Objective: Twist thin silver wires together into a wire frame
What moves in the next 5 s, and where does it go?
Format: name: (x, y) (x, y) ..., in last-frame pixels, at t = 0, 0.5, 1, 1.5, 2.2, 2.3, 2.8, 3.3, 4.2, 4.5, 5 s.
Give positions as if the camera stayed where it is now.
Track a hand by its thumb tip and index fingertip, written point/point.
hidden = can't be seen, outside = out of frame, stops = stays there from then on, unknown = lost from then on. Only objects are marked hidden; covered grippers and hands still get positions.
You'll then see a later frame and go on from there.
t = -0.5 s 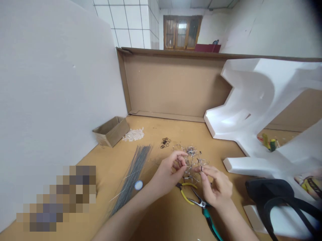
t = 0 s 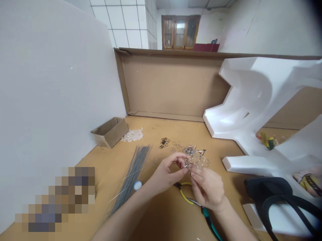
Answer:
silver wire frame: (195, 161) (190, 160) (185, 156) (186, 167) (186, 172) (185, 173) (187, 176) (186, 190) (187, 180) (188, 179) (186, 176)
left hand: (187, 169)/(189, 160) (184, 161)/(184, 163) (181, 158)/(181, 161) (182, 162)/(183, 164) (184, 165)/(192, 166) (185, 165)/(190, 166) (182, 164)/(185, 166) (184, 173)/(186, 176) (184, 167)/(185, 173) (186, 167)/(188, 171) (183, 162)/(184, 165)
right hand: (194, 180)/(188, 177) (193, 180)/(188, 178) (195, 171)/(190, 169) (190, 169)/(185, 170) (189, 165)/(186, 167) (188, 166)/(185, 166) (191, 167)/(190, 171) (188, 172)/(191, 176) (194, 162)/(191, 164) (195, 162)/(191, 166) (193, 163)/(190, 163)

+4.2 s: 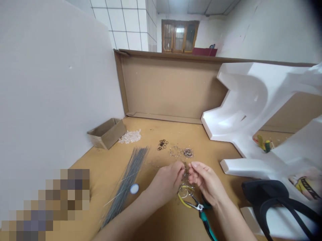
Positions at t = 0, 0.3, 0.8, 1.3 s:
left hand: (182, 170)/(183, 175) (184, 170)/(185, 173) (181, 164)/(182, 168) (181, 162)/(180, 167)
right hand: (192, 164)/(189, 167) (193, 164)/(189, 168) (191, 165)/(188, 165) (189, 176)/(184, 175)

